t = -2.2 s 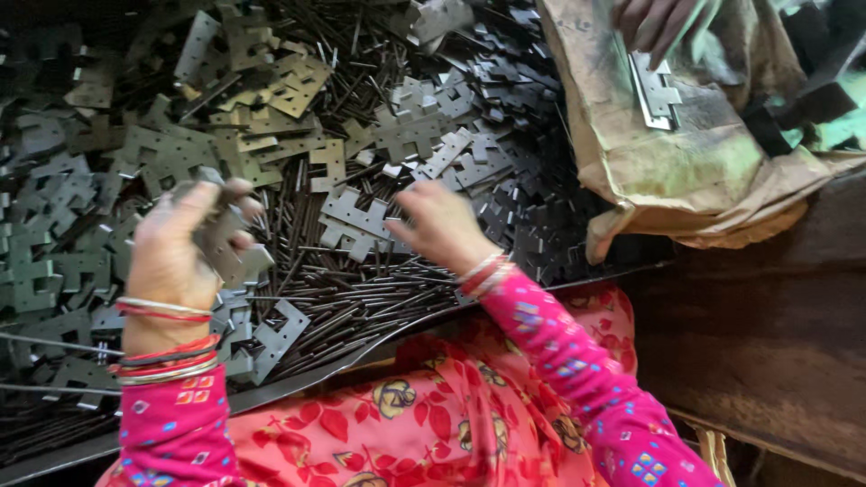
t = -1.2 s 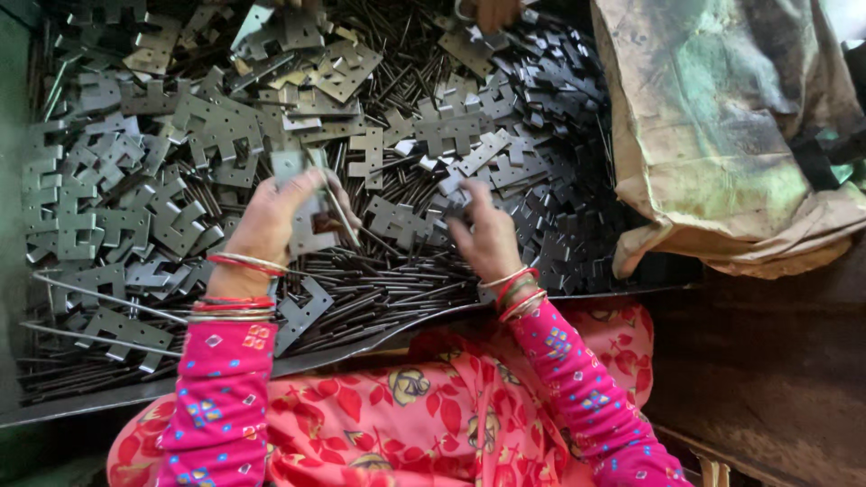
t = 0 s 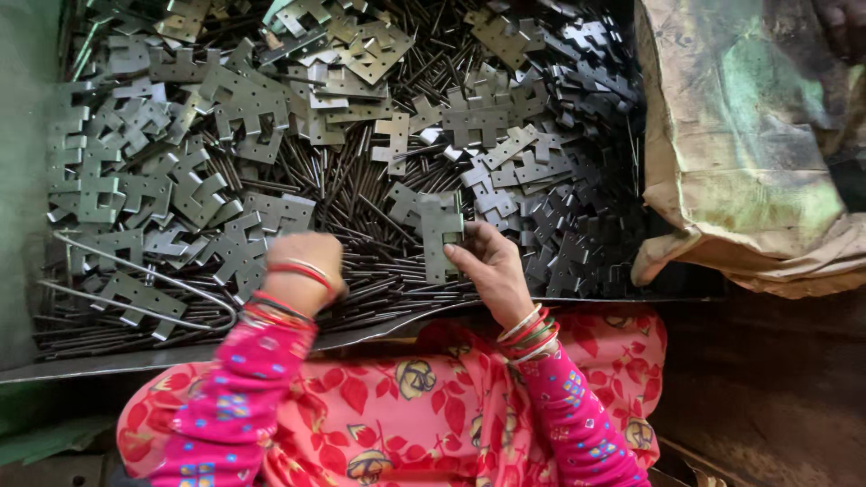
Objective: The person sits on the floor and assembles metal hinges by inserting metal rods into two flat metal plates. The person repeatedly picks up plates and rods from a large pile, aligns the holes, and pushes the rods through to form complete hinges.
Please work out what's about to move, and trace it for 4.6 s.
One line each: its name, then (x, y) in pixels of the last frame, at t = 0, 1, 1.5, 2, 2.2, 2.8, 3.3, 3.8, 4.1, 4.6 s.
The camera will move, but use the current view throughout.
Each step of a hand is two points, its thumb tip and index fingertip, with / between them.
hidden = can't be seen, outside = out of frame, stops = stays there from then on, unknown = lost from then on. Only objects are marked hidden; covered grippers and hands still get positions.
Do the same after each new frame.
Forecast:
notched steel hinge plate: (440, 238) (771, 102) (771, 102) (771, 102) (771, 102) hidden hidden hidden hidden hidden
notched steel hinge plate: (277, 214) (300, 119) (280, 139) (419, 219) (412, 205) (400, 219) (430, 231) (584, 145) (766, 115) (760, 124)
notched steel hinge plate: (410, 207) (410, 207) (410, 204) (480, 170) (500, 197) (411, 219) (438, 226) (594, 141) hidden hidden
notched steel hinge plate: hidden (319, 255) (319, 255) (319, 255) (319, 255) (319, 255) (318, 232) (316, 204) (315, 184) (393, 224)
left hand: (344, 275)/(328, 264) (286, 169)/(292, 121) (317, 168)/(323, 132) (399, 223)/(404, 220) (408, 214)/(403, 205) (378, 189)/(420, 195) (396, 206)/(403, 203) (362, 217)/(349, 186) (289, 127)/(326, 143) (418, 235)/(400, 235)
right hand: (449, 248)/(449, 230) (765, 105)/(830, 93) (411, 210)/(431, 191) (492, 173)/(485, 166) (529, 191)/(522, 180) (418, 235)/(430, 207) (444, 240)/(441, 223) (606, 169)/(612, 156) (782, 109)/(835, 101) (445, 211)/(467, 191)

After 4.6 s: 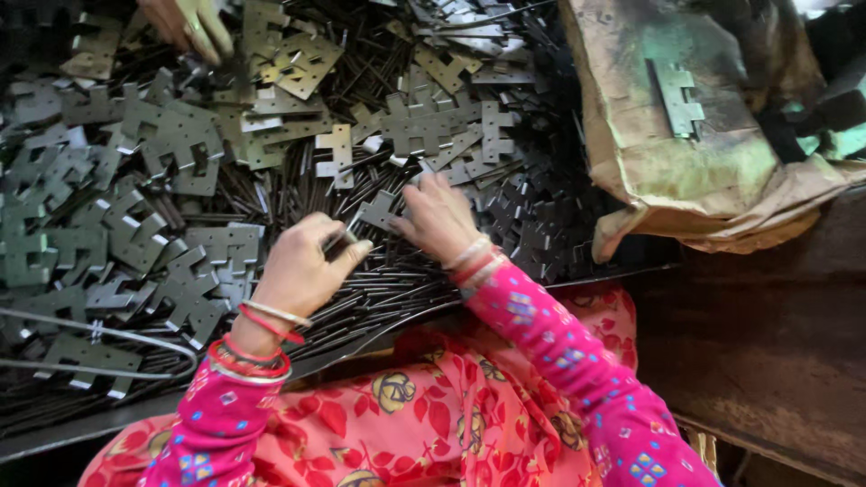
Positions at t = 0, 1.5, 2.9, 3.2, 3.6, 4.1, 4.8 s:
notched steel hinge plate: (334, 243) (325, 233) (341, 231) (341, 233) (335, 236) (350, 231) (363, 237)
notched steel hinge plate: (383, 212) (338, 244) (376, 238) (381, 226) (400, 207) (366, 224) (376, 228)
notched steel hinge plate: hidden (217, 247) (217, 247) (217, 247) (217, 247) (217, 247) (199, 197)
left hand: (364, 249)/(347, 252) (294, 198)/(347, 206) (341, 219)/(364, 222) (348, 220)/(373, 224) (327, 212)/(359, 216) (352, 222)/(374, 218) (238, 225)/(223, 219)
right hand: (392, 220)/(411, 196) (362, 264)/(361, 231) (370, 241)/(382, 235) (372, 253)/(377, 235) (380, 237)/(385, 223) (386, 248)/(383, 232) (384, 242)/(380, 245)

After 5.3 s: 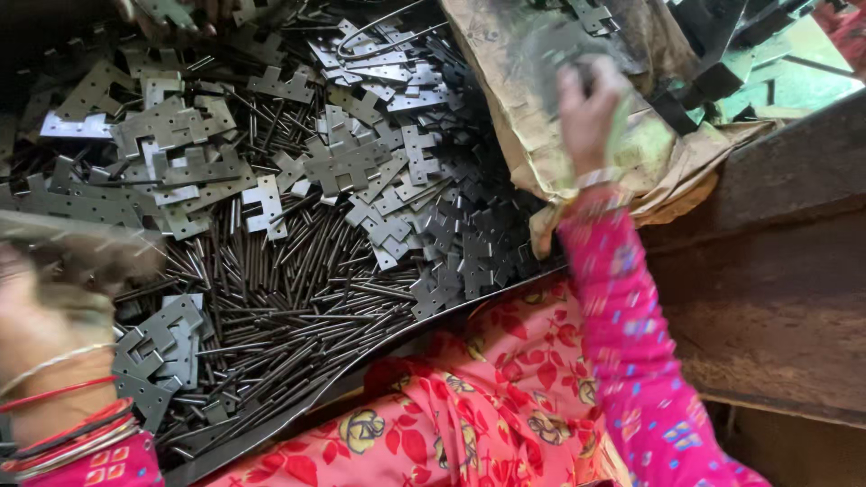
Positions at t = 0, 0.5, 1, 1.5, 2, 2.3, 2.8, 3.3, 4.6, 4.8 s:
notched steel hinge plate: (81, 246) (206, 276) (273, 276) (312, 269) (284, 278) (303, 298) (304, 284) (439, 154) (542, 86) (542, 86)
notched steel hinge plate: hidden hidden (371, 223) (401, 198) (371, 252) (320, 292) (324, 269) (452, 148) hidden hidden
notched steel hinge plate: hidden hidden hidden hidden hidden hidden hidden (181, 272) (344, 299) (344, 304)
left hand: outside/(44, 248) (189, 255)/(232, 249) (296, 277)/(280, 273) (337, 271)/(330, 268) (299, 263)/(315, 249) (285, 256)/(324, 256) (276, 273)/(270, 275) (187, 281)/(166, 267) (328, 307)/(324, 296) (331, 310)/(327, 304)
right hand: (566, 75)/(569, 73) (485, 129)/(496, 114) (372, 234)/(390, 220) (419, 207)/(417, 207) (369, 221)/(376, 209) (306, 251)/(310, 233) (334, 286)/(328, 281) (465, 180)/(467, 172) (383, 221)/(374, 228) (383, 238)/(379, 214)

